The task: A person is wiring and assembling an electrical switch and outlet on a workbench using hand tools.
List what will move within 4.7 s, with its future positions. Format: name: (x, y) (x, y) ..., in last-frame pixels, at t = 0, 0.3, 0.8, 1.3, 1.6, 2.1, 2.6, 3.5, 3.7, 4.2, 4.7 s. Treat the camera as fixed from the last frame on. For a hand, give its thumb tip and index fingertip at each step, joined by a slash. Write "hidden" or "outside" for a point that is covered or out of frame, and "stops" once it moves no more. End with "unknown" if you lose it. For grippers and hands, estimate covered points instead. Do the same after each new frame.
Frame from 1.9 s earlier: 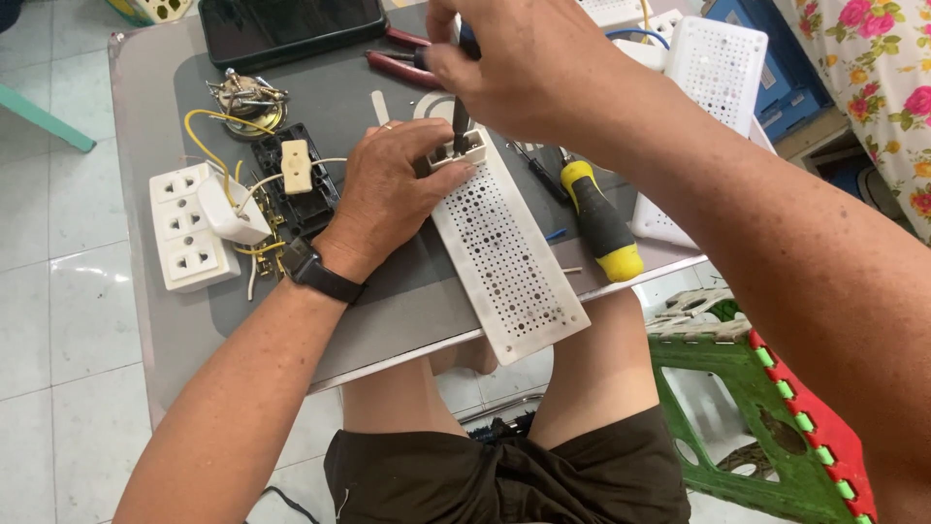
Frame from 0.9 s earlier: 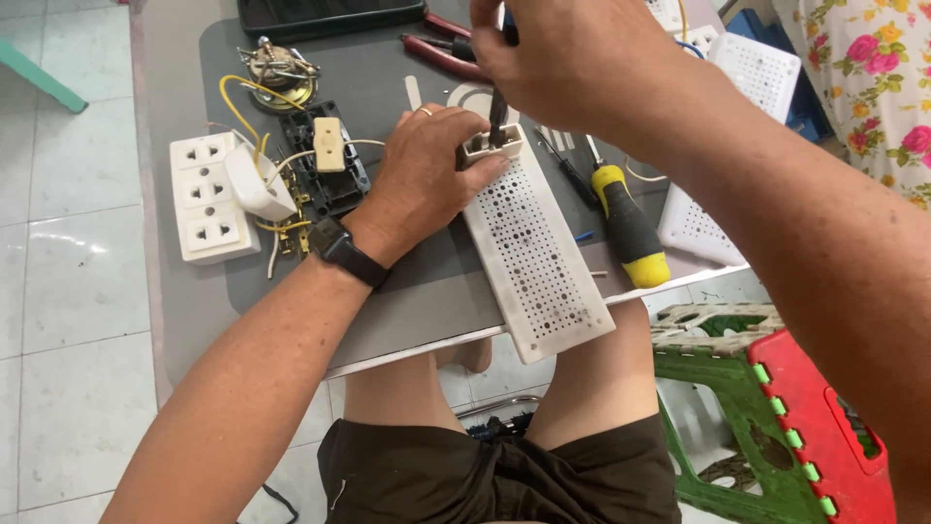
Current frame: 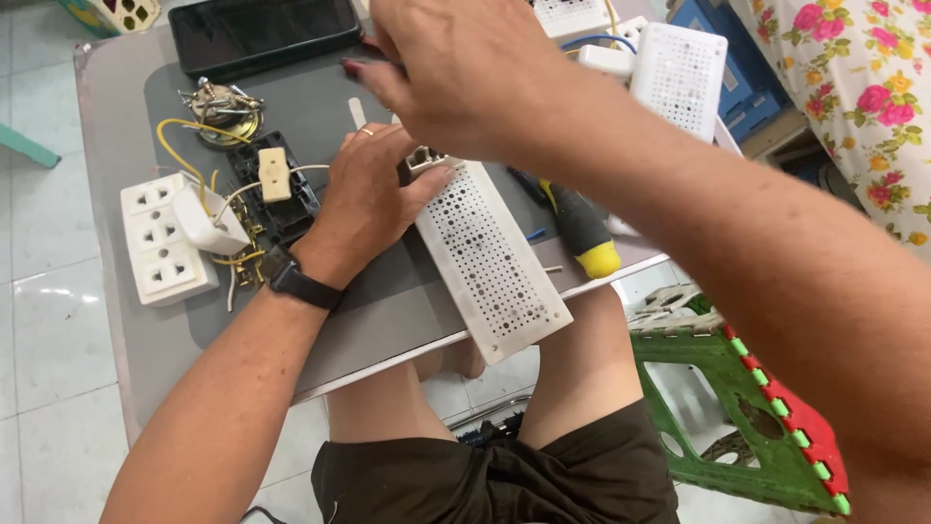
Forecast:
slim black screwdriver with blue cap: hidden hidden hidden (425, 127) (421, 129) (429, 114) (431, 95) (418, 119) (425, 143) (424, 89) (431, 103)
left hand: (447, 174)/(435, 157) (447, 174)/(441, 153) (443, 172)/(436, 150) (446, 171)/(419, 138) (446, 177)/(428, 104) (447, 174)/(426, 156) (445, 182)/(414, 88) (442, 183)/(429, 139) (442, 180)/(428, 139) (443, 181)/(425, 148) (442, 182)/(431, 140)
right hand: (382, 68)/(399, 51) (403, 61)/(401, 57) (395, 70)/(375, 45) (409, 58)/(398, 39) (411, 60)/(390, 40) (412, 59)/(410, 52) (417, 70)/(395, 25) (402, 82)/(400, 61) (394, 69)/(429, 78) (410, 76)/(378, 27) (415, 57)/(401, 36)

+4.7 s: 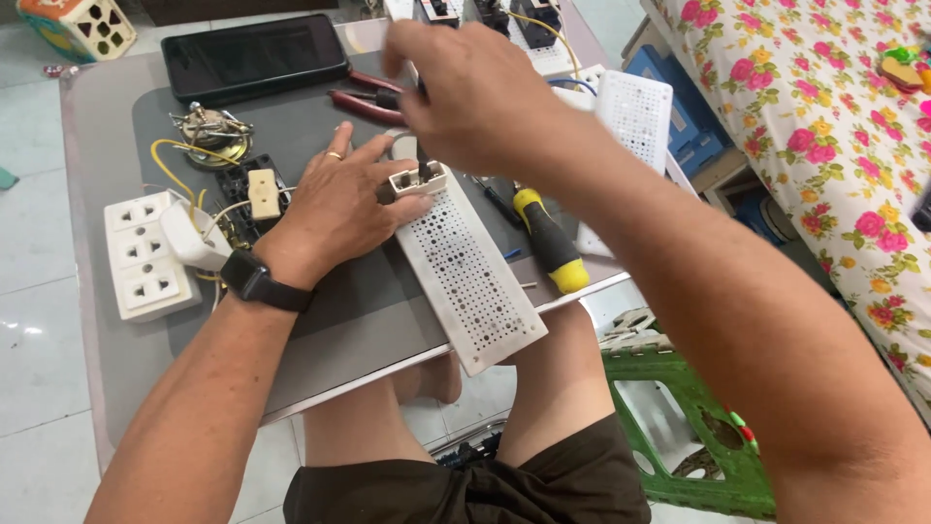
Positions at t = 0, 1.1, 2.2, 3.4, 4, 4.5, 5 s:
small white socket with blue and white wires: (417, 180) (418, 182) (426, 176) (412, 165) (432, 146) (456, 121) (356, 105)
slim black screwdriver with blue cap: (422, 131) (424, 129) (451, 118) (463, 258) (454, 263) (453, 259) (455, 251)
left hand: (429, 204)/(417, 165) (428, 206)/(415, 168) (426, 194)/(409, 180) (432, 184)/(436, 134) (447, 165)/(460, 121) (486, 140)/(487, 109) outside
right hand: (409, 90)/(397, 72) (397, 87)/(412, 82) (426, 120)/(419, 73) (455, 306)/(454, 284) (447, 328)/(439, 285) (453, 327)/(447, 295) (446, 302)/(442, 281)

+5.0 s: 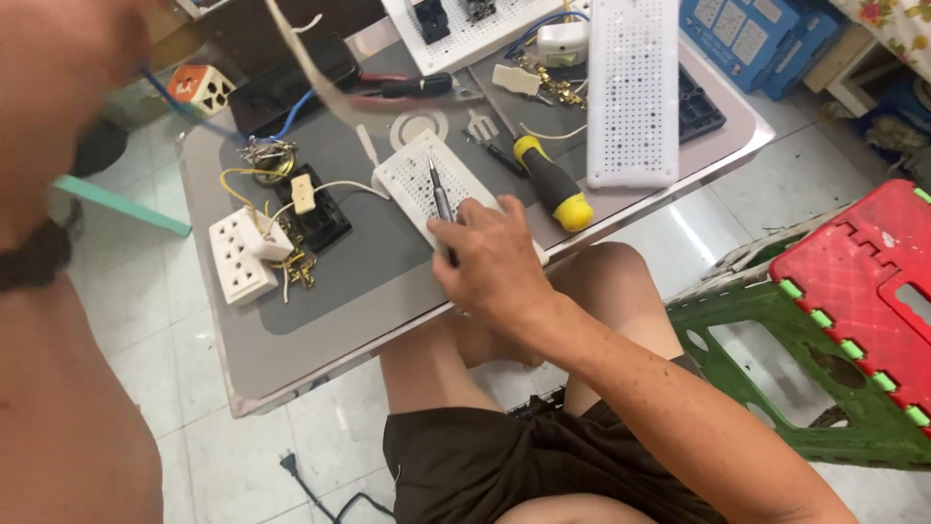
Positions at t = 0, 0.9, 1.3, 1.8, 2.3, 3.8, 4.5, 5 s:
small white socket with blue and white wires: (294, 95) (120, 115) (243, 174) (348, 194) (457, 215) (384, 119) (375, 127) (379, 130)
slim black screwdriver with blue cap: (442, 204) (490, 217) (491, 222) (517, 212) (658, 224) (513, 223) (424, 178) (426, 175)
left hand: outside/(109, 36) (157, 109)/(129, 109) (214, 180)/(231, 186) (259, 116)/(269, 123) (457, 227)/(459, 196) (368, 93)/(393, 97) (360, 96)/(386, 86) (360, 98)/(386, 96)
right hand: (443, 251)/(435, 232) (505, 248)/(484, 229) (508, 248)/(485, 234) (538, 234)/(536, 211) (667, 223)/(705, 225) (499, 211)/(482, 181) (433, 198)/(429, 164) (434, 187)/(431, 155)

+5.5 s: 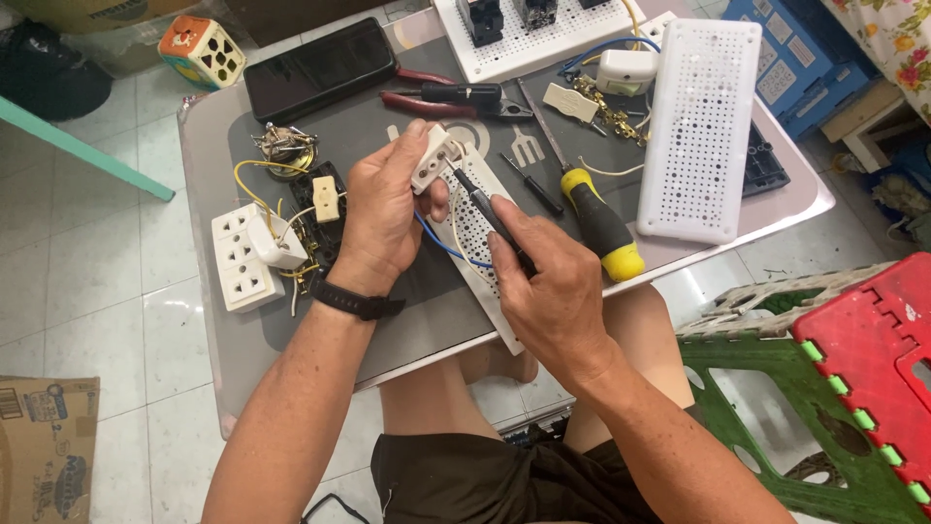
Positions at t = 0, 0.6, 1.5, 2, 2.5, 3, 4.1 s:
slim black screwdriver with blue cap: (490, 215) (489, 214) (485, 188) (482, 195) (477, 199) (481, 196) (505, 175)
right hand: (495, 232)/(493, 194) (493, 228)/(491, 190) (506, 190)/(490, 218) (490, 204)/(484, 196) (496, 209)/(485, 225) (497, 205)/(488, 234) (511, 160)/(541, 125)

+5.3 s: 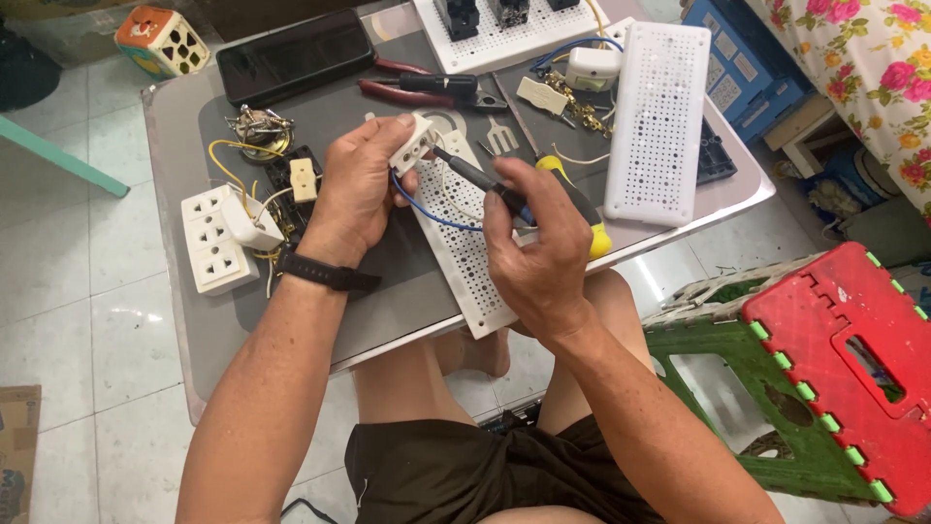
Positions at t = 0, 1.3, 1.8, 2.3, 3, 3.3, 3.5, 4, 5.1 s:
small white socket with blue and white wires: (413, 144) (408, 147) (411, 145) (410, 142) (411, 134) (411, 135) (407, 129) (395, 118) (418, 143)
slim black screwdriver with blue cap: (487, 186) (516, 208) (466, 199) (462, 190) (472, 188) (468, 192) (449, 192) (434, 183) (455, 186)
left hand: (412, 118)/(417, 128) (407, 123)/(418, 118) (401, 119)/(421, 124) (399, 115)/(422, 123) (404, 112)/(422, 121) (402, 114)/(422, 120) (392, 112)/(415, 108) (377, 103)/(402, 114) (397, 130)/(424, 129)
right hand: (495, 191)/(499, 152) (527, 211)/(534, 200) (478, 202)/(475, 192) (476, 195)/(473, 187) (490, 187)/(478, 188) (484, 191)/(475, 186) (460, 200)/(460, 235) (450, 208)/(441, 174) (474, 175)/(481, 153)

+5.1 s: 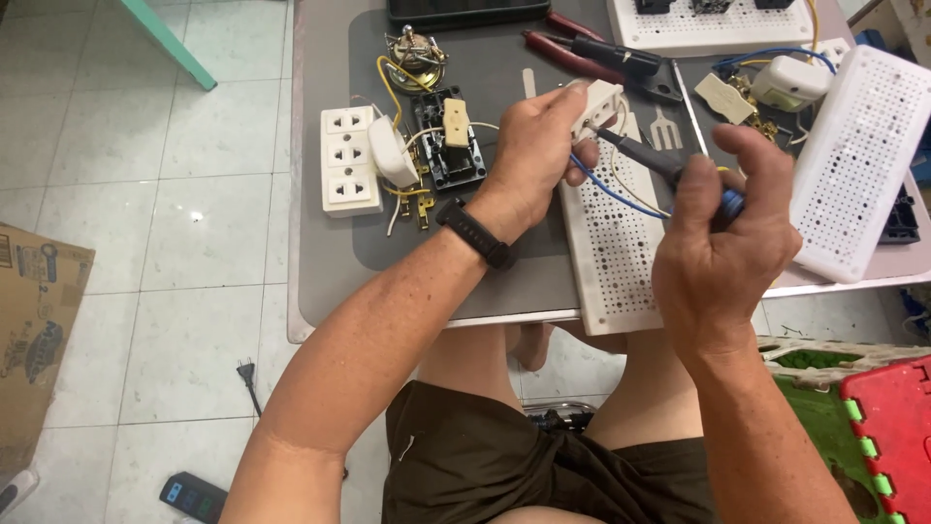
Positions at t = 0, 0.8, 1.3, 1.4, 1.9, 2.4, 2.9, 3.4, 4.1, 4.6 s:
small white socket with blue and white wires: (596, 109) (615, 127) (619, 113) (620, 115) (617, 119) (612, 122) (618, 107) (621, 132) (649, 179) (677, 263)
slim black screwdriver with blue cap: (665, 167) (680, 181) (681, 184) (684, 186) (689, 190) (686, 192) (695, 187) (721, 230) (923, 339) (726, 286)
left hand: (585, 89)/(604, 97) (609, 105)/(628, 118) (613, 101)/(627, 89) (616, 103)/(630, 92) (618, 99)/(629, 113) (624, 96)/(614, 113) (613, 86)/(619, 98) (621, 130)/(625, 123) (629, 200)/(665, 128) (658, 283)/(713, 196)
right hand: (697, 161)/(717, 138) (698, 184)/(736, 142) (699, 202)/(731, 166) (694, 201)/(742, 159) (695, 204)/(743, 163) (688, 202)/(737, 164) (700, 205)/(732, 172) (730, 247)/(759, 219) outside (676, 276)/(688, 225)

